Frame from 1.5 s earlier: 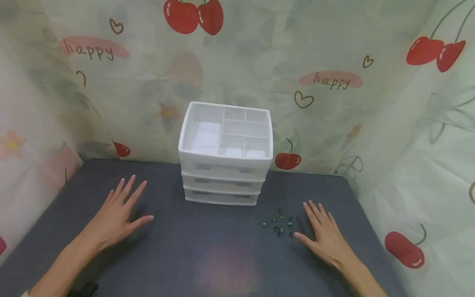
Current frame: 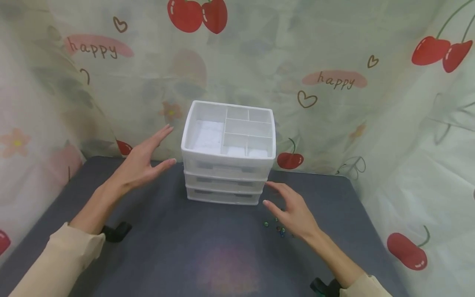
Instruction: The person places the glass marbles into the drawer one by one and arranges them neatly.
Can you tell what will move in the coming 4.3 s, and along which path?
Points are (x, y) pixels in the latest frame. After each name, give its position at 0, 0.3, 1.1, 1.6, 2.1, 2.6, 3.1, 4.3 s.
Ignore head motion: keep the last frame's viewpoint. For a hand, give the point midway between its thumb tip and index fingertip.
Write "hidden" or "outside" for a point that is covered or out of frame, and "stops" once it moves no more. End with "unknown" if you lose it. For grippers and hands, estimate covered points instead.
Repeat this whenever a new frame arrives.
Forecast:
clear plastic drawer: (226, 169) (226, 169) (226, 169) (226, 169) (226, 169) (226, 170) (225, 174) (224, 184)
left hand: (177, 146) (183, 140) (196, 131) stops
right hand: (264, 192) (257, 190) (239, 179) (231, 176) (226, 172) (225, 172) (224, 178) (223, 194)

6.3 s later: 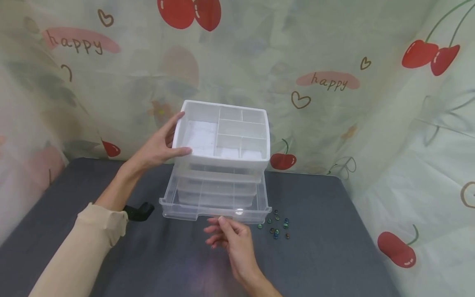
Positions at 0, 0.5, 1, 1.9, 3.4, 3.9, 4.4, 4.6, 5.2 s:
amber glass marble: (287, 236) (287, 236) (287, 236) (287, 236) (287, 236) (286, 234) (287, 232) (288, 231) (294, 222)
right hand: (215, 216) (217, 232) (237, 236) (268, 231) (285, 230) (284, 231) (285, 228) (286, 227) (292, 219)

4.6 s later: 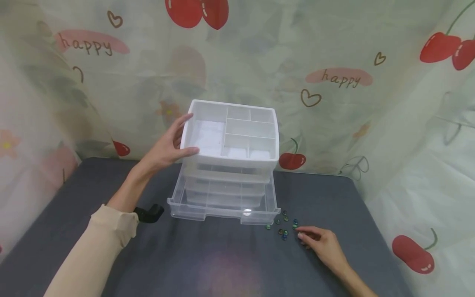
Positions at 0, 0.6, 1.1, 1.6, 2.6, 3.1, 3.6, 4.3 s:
amber glass marble: (298, 233) (304, 223) (302, 215) (297, 205) (279, 188) (262, 178) (249, 168) (227, 169)
right hand: (295, 229) (301, 221) (300, 213) (297, 203) (280, 187) (262, 178) (249, 169) (227, 170)

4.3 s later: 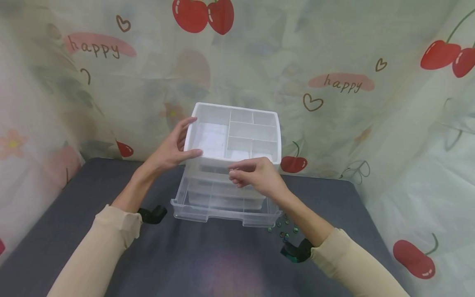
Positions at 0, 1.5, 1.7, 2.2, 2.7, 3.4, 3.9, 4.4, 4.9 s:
amber glass marble: (230, 171) (221, 192) (220, 192) hidden hidden hidden hidden hidden hidden
right hand: (230, 172) (222, 191) (221, 191) (221, 185) (231, 178) (257, 173) (272, 179) (284, 190) (291, 197)

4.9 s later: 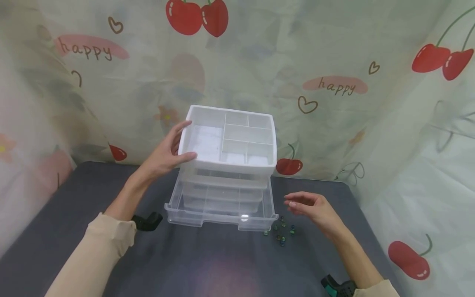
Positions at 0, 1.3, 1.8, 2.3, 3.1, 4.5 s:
blue-green glass marble: (292, 227) (292, 227) (292, 227) (291, 226) (293, 221) (290, 207)
right hand: (287, 199) (291, 218) (291, 222) (289, 223) (291, 217) (289, 203)

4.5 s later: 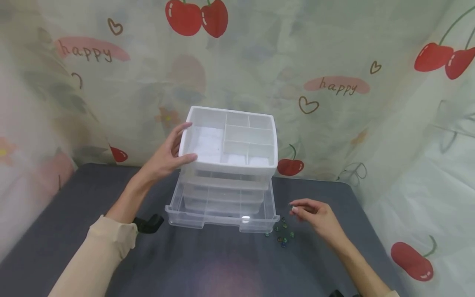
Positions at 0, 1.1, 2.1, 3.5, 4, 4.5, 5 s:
blue-green glass marble: (292, 208) (287, 188) (270, 178) (238, 174) (227, 177) (217, 186) (216, 194)
right hand: (290, 204) (286, 187) (270, 179) (238, 175) (228, 178) (220, 185) (218, 194)

